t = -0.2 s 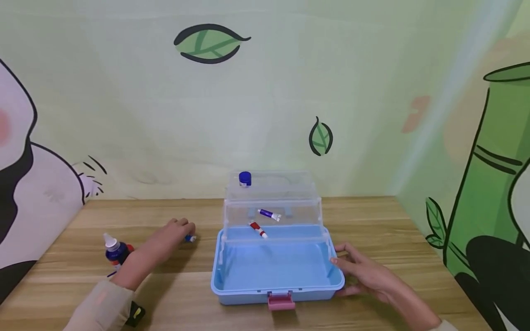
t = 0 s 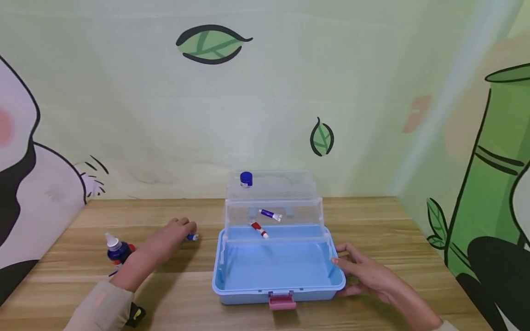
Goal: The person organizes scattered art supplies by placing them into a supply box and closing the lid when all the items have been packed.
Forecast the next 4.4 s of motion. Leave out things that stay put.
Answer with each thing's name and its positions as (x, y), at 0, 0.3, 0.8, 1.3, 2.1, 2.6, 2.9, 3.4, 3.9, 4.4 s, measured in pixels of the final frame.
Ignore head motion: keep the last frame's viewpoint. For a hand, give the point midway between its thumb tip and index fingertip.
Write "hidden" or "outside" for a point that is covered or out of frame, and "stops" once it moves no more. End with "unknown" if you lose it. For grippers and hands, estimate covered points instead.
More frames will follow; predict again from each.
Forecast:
blue paint tube: (191, 237) (196, 234) (203, 227) (209, 226) (219, 220) (221, 220) (222, 220) (233, 219) (241, 218) (250, 217)
left hand: (194, 231) (198, 229) (204, 223) (207, 222) (216, 219) (221, 217) (222, 217) (231, 218) (237, 217) (246, 216)

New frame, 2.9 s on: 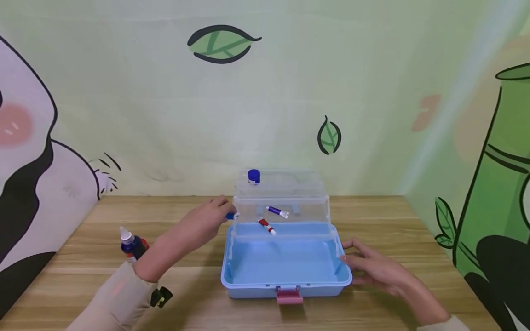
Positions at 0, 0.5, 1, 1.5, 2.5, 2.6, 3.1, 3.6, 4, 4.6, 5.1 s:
blue paint tube: (231, 216) (241, 215) (248, 215) (257, 214) (268, 214) (271, 215) (278, 214) stops
left hand: (231, 214) (239, 215) (245, 214) (253, 213) (266, 214) (268, 214) (273, 213) (280, 212) (283, 209) (249, 198) (184, 216)

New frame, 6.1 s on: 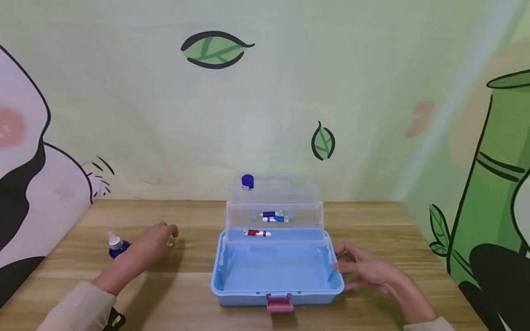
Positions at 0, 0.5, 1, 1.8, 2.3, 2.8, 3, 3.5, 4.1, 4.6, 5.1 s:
thin blue paintbrush: (170, 244) hidden hidden hidden (183, 235) (186, 229) (187, 226) (190, 220) (207, 211) (222, 202) (241, 189)

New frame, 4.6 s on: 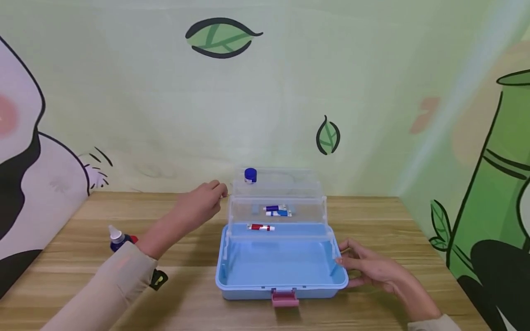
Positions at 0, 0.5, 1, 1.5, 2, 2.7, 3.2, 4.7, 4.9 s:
thin blue paintbrush: (224, 197) (245, 183) (263, 184) (278, 184) (300, 183) (303, 181) (302, 181) (275, 194) (275, 194)
left hand: (221, 198) (236, 187) (254, 188) (272, 185) (292, 182) (295, 181) (294, 181) (198, 228) (173, 232)

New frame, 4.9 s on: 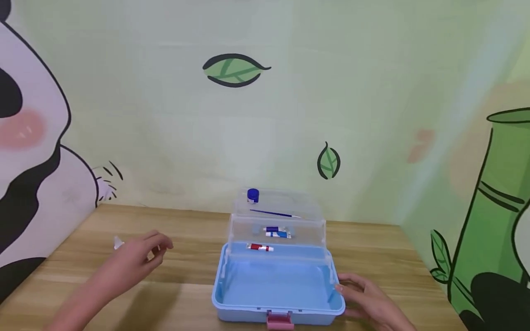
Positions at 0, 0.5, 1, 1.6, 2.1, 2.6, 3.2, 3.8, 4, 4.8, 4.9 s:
dark blue bottle with white nozzle: (118, 244) (118, 244) (126, 264) (130, 260) (138, 255) (152, 251) (189, 249) (239, 258) (251, 264) (274, 276) (275, 278)
left hand: (175, 244) (124, 240) (139, 250) (142, 247) (150, 243) (164, 238) (200, 242) (241, 253) (251, 257) (272, 270) (272, 271)

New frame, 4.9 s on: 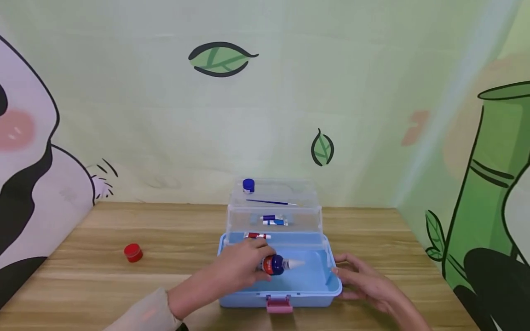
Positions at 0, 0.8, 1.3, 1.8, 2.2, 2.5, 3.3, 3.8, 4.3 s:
left hand: (270, 259) (271, 261) (279, 264) (281, 263) (249, 245) (188, 229) (150, 243) stops

